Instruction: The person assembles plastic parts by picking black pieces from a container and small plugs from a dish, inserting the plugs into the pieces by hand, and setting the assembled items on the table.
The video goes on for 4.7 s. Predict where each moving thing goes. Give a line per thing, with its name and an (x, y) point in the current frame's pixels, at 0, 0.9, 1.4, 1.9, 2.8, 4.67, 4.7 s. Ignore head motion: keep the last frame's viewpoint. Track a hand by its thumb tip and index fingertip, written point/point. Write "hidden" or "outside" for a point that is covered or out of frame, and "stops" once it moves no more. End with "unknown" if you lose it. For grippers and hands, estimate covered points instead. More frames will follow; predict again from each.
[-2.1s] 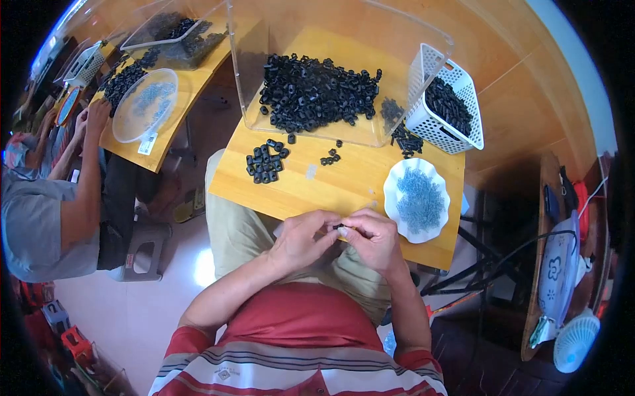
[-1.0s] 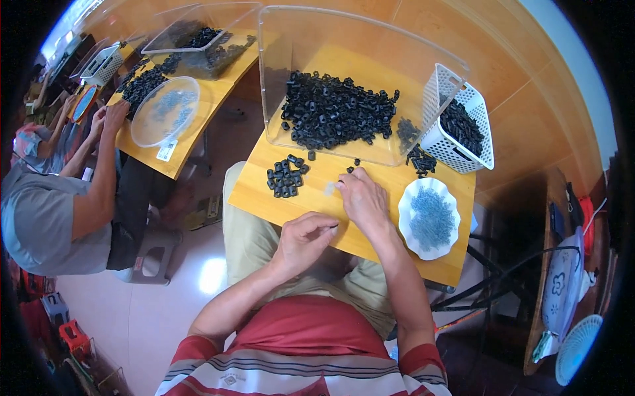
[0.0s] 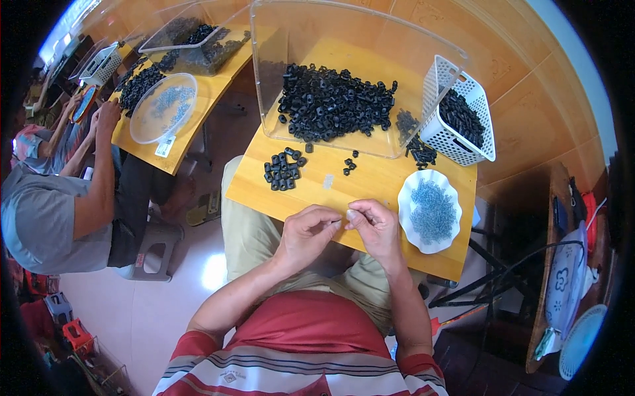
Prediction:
small black plastic plug: (346, 208) (349, 219) (347, 223) (342, 226) hidden hidden hidden
left hand: (335, 225)/(338, 217) (340, 227)/(336, 209) (341, 231)/(337, 212) (338, 232)/(334, 215) (341, 233)/(342, 223) (310, 159)/(310, 153) (309, 160)/(309, 154)
right hand: (348, 213)/(348, 207) (349, 224)/(350, 217) (346, 226)/(347, 222) (345, 227)/(339, 223) (347, 223)/(346, 222) (379, 223)/(380, 218) (378, 225)/(379, 220)

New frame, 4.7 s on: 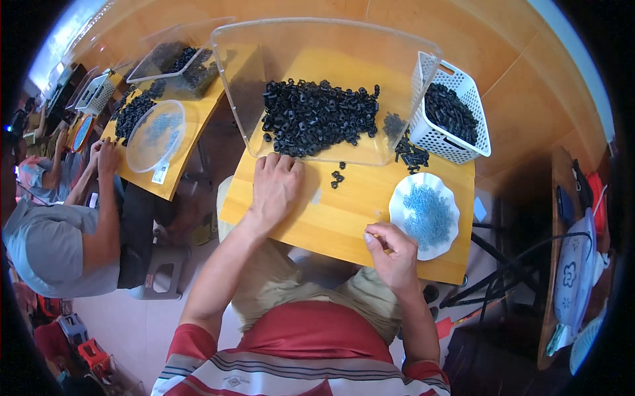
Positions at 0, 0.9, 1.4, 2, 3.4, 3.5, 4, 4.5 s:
left hand: (297, 176)/(297, 170) (318, 231)/(330, 216) (321, 240)/(329, 228) (332, 233)/(334, 227) (410, 229)/(413, 230) (412, 227)/(414, 230) (412, 228)/(411, 224) (411, 223)/(409, 220)
right hand: (369, 236)/(370, 230) (408, 211)/(407, 198) (408, 211)/(405, 201) (415, 213)/(411, 204) (416, 232)/(419, 220) (418, 234)/(419, 223) (421, 225)/(420, 220) (418, 227)/(422, 220)

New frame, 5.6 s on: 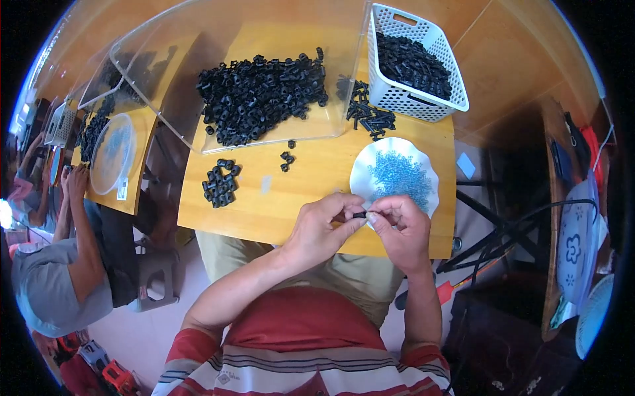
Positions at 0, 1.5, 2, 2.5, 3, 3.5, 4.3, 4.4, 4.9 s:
black plastic housing: (359, 215) (286, 211) (287, 212) (288, 213) (289, 216) (289, 220) (291, 220) (292, 220) hidden
small black plastic plug: (285, 167) (293, 196) (302, 197) (299, 208) (291, 215) (289, 219) (291, 221) (291, 221) hidden
left hand: (360, 220)/(359, 203) (289, 216)/(283, 211) (291, 218)/(286, 212) (290, 217)/(285, 212) (290, 220)/(285, 211) (293, 225)/(285, 216) (294, 223)/(287, 211) (295, 226)/(291, 214) (293, 230)/(291, 222)
right hand: (369, 215)/(377, 208) (299, 202)/(297, 194) (306, 200)/(305, 192) (303, 212)/(300, 204) (296, 221)/(296, 214) (294, 222)/(293, 217) (300, 216)/(294, 214) (300, 217)/(295, 214) (293, 220)/(295, 219)

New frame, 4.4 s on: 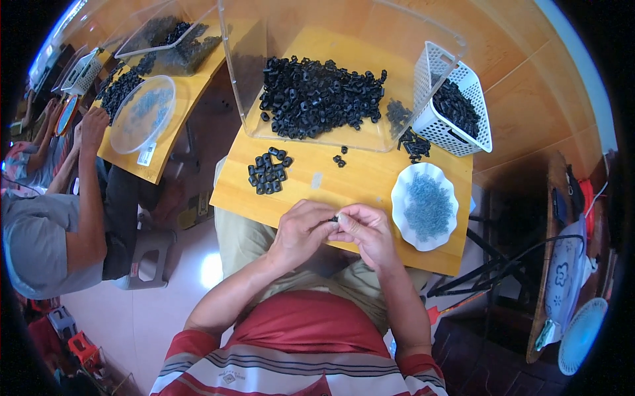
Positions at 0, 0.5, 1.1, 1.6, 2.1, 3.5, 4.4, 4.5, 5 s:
left hand: (335, 225)/(335, 213) (333, 229)/(333, 220) (332, 225)/(331, 208) (311, 209)/(316, 198) (286, 177)/(289, 165) (340, 220)/(343, 212) stops
right hand: (342, 217)/(336, 214) (335, 219)/(336, 219) (425, 151)/(432, 143) (399, 184)/(407, 172) (395, 213)/(397, 206) (408, 221)/(409, 212) (410, 215)/(410, 208) (409, 214)/(408, 208) (410, 211)/(405, 202)

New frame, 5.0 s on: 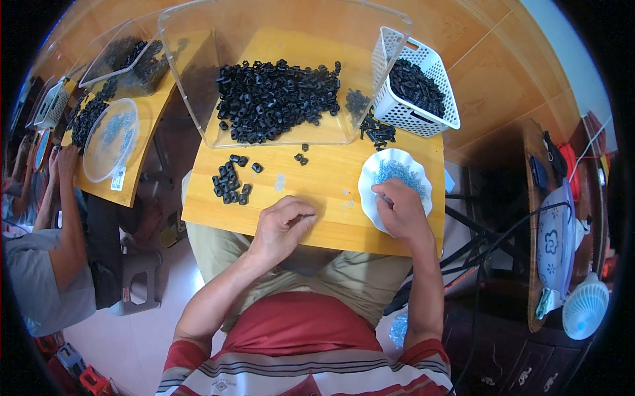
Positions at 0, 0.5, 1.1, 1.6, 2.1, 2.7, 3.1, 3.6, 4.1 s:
black plastic housing: hidden (312, 214) hidden hidden hidden (367, 211) (355, 214) (344, 216) (339, 220)
small bluish springs: hidden (382, 194) (382, 208) (387, 210) (396, 210) (382, 222) (367, 222) (353, 226) (345, 224)
left hand: (313, 220)/(311, 212) (315, 218)/(313, 213) (374, 212)/(377, 209) (381, 212)/(384, 212) (379, 206)/(378, 202) (367, 217)/(372, 207) (354, 221)/(355, 211) (338, 219)/(341, 210) (332, 223)/(333, 215)
right hand: (381, 200)/(375, 191) (385, 199)/(386, 193) (384, 212)/(386, 203) (388, 214)/(388, 207) (399, 209)/(401, 204) (387, 218)/(390, 213) (369, 223)/(372, 217) (353, 227)/(358, 223) (345, 226)/(349, 221)

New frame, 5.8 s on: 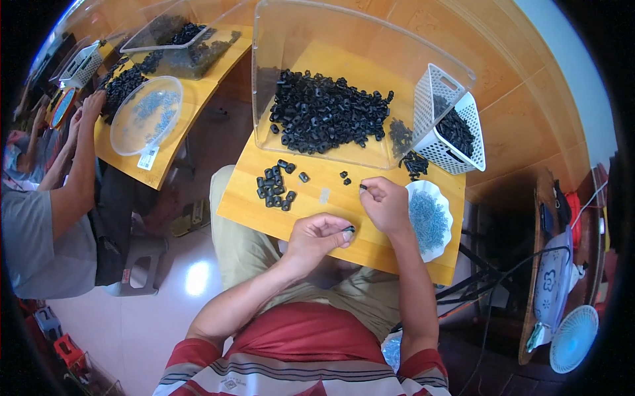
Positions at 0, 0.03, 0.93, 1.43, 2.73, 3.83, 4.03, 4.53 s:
small black plastic plug: (363, 187) (364, 189) (362, 220) (357, 226) (354, 231) hidden hidden hidden
right hand: (363, 190)/(362, 183) (363, 192)/(362, 185) (360, 226)/(359, 214) (356, 231)/(356, 224) (361, 232)/(355, 227) (354, 235)/(351, 232) (372, 222)/(373, 220) (375, 181)/(376, 169)

